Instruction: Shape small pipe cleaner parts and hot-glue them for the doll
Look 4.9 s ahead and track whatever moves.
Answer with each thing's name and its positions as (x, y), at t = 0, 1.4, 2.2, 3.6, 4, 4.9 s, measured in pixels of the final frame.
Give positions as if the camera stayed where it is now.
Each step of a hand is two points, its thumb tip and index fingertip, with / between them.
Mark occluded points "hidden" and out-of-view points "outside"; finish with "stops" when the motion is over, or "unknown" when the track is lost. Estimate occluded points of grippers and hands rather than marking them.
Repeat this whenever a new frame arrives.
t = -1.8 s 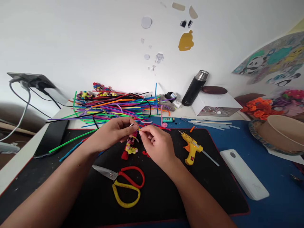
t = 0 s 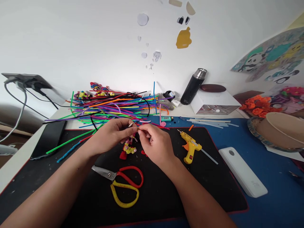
yellow pipe cleaner: hidden hidden hidden (138, 128) (139, 129) (127, 118)
metal tweezers: (131, 125) (130, 126) (130, 127) (128, 123) (116, 113) (97, 107)
left hand: (142, 130)/(134, 135) (143, 130)/(134, 137) (139, 131)/(129, 138) (138, 128)/(133, 133) (127, 116)/(119, 124) (112, 107)/(105, 117)
right hand: (141, 131)/(138, 131) (140, 131)/(138, 133) (139, 133)/(138, 135) (141, 132)/(139, 133) (144, 131)/(144, 132) (130, 194)/(124, 183)

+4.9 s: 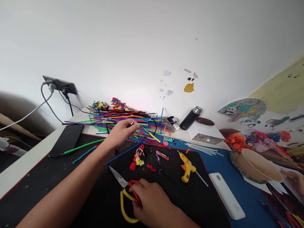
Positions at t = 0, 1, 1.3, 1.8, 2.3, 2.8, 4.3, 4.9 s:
red and yellow scissors: (127, 190) (151, 170) (142, 171) (147, 160) (150, 159) (152, 156) (155, 160) hidden
yellow pipe cleaner: (151, 134) (147, 123) (146, 122) (151, 132) (157, 136) (161, 145) (165, 150) (168, 155)
metal tweezers: (132, 123) (123, 116) (123, 115) (129, 120) (133, 123) (139, 131) (147, 138) (151, 142)
left hand: (143, 125)/(134, 130) (135, 116)/(129, 123) (133, 114)/(129, 122) (139, 120)/(135, 127) (144, 124)/(139, 131) (148, 135)/(143, 141) (154, 141)/(150, 146) (156, 147)/(152, 152)
right hand: (135, 205)/(129, 193) (156, 173)/(142, 168) (148, 168)/(129, 169) (140, 154)/(136, 158) (144, 151)/(140, 156) (143, 150)/(143, 155) (147, 154)/(151, 161) unknown

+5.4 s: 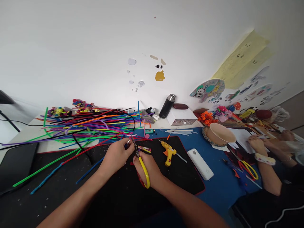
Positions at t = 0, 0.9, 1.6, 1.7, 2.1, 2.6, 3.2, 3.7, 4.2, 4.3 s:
yellow pipe cleaner: (145, 151) (141, 157) hidden hidden hidden hidden hidden hidden hidden hidden
metal tweezers: (128, 142) (104, 132) (109, 133) (109, 133) (114, 135) (119, 136) stops
small pipe cleaner piece: hidden (116, 135) (121, 136) (120, 136) (124, 137) (128, 139) (129, 140) stops
left hand: (133, 145)/(131, 150) (118, 132)/(111, 141) (123, 132)/(116, 141) (123, 132)/(117, 142) (127, 134)/(120, 145) (131, 137)/(124, 146) (132, 138)/(126, 147) (133, 139)/(128, 145) stops

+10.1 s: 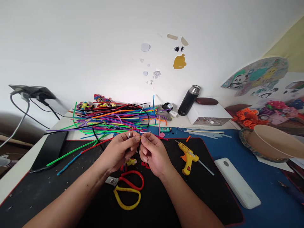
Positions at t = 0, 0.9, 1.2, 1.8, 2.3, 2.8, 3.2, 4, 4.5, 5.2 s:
left hand: (144, 137)/(139, 142) (145, 137)/(137, 144) (144, 136)/(136, 145) (144, 136)/(134, 146) (144, 137)/(134, 148) (143, 136)/(133, 150) (143, 135)/(133, 150) (144, 135)/(138, 142) stops

